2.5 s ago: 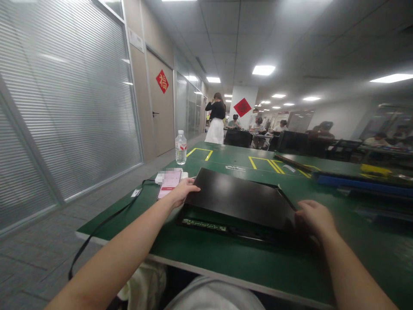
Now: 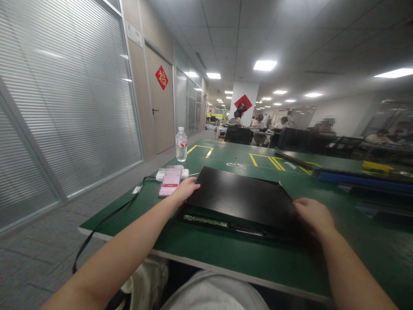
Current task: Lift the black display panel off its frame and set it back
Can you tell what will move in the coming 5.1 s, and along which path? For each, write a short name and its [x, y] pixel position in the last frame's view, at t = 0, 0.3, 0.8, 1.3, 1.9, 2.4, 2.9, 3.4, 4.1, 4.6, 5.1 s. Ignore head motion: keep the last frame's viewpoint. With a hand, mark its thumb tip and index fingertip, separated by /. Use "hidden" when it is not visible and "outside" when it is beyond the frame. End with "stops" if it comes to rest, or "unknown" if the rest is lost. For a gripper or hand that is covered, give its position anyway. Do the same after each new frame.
left hand: [203, 187]/[204, 180] [203, 186]/[204, 180] [204, 185]/[205, 178] [199, 190]/[201, 189] [198, 193]/[199, 190] [199, 193]/[198, 188] [201, 197]/[202, 187] [203, 213]/[210, 196] [200, 217]/[212, 196] [198, 217]/[212, 196] [197, 216]/[211, 199]

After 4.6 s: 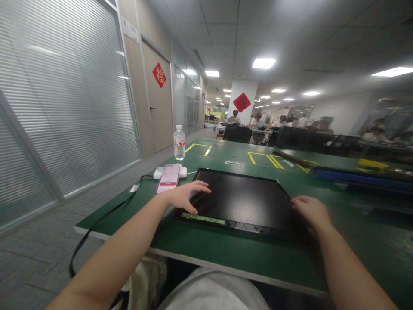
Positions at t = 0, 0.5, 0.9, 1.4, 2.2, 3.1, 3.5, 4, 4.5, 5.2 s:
left hand: [196, 215]/[210, 194] [195, 214]/[209, 197] [198, 196]/[203, 189] [190, 192]/[202, 188] [189, 191]/[201, 186] [194, 185]/[198, 173] [196, 181]/[194, 170] [201, 180]/[199, 174] [199, 184]/[199, 182] [202, 180]/[202, 176]

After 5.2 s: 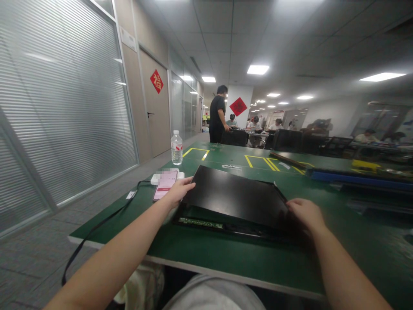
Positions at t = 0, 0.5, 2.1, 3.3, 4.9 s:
black display panel: [235, 195] [236, 187] [320, 195] hidden hidden
left hand: [200, 185]/[200, 181] [199, 180]/[199, 171] [201, 201]/[203, 195] [189, 201]/[201, 195] [198, 189]/[201, 183]
right hand: [290, 205]/[287, 206] [290, 202]/[288, 205] [333, 198]/[342, 197] unknown

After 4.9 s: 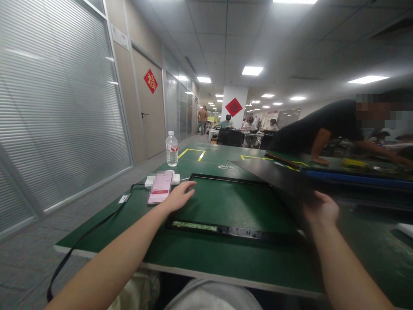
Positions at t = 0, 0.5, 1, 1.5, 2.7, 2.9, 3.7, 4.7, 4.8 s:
black display panel: hidden [254, 184] [242, 189] [232, 189] [232, 196] stops
left hand: [194, 190]/[197, 184] [194, 182]/[194, 181] [191, 184]/[192, 180] [188, 181]/[189, 175] [194, 191]/[194, 186] stops

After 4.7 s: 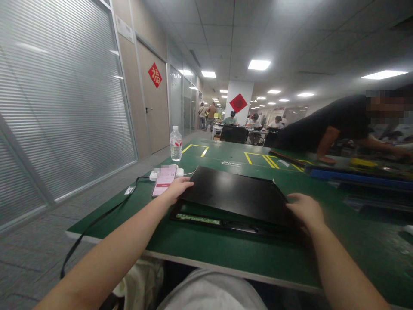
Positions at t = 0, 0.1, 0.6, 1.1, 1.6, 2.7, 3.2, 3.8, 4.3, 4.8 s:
left hand: [197, 185]/[196, 183] [197, 184]/[196, 182] [196, 185]/[196, 182] [197, 185]/[195, 183] [195, 185]/[196, 181] [196, 184]/[195, 179] [196, 186]/[194, 181] [197, 185]/[196, 179] [196, 188]/[193, 189] [195, 190]/[192, 192]

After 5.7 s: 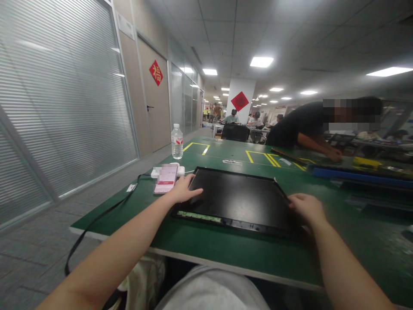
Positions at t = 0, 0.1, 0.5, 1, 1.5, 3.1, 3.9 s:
left hand: [202, 191]/[196, 178] [203, 194]/[199, 178] [201, 212]/[208, 192] [201, 216]/[209, 194] [201, 215]/[202, 203] [191, 185]/[197, 175] [196, 179]/[193, 172]

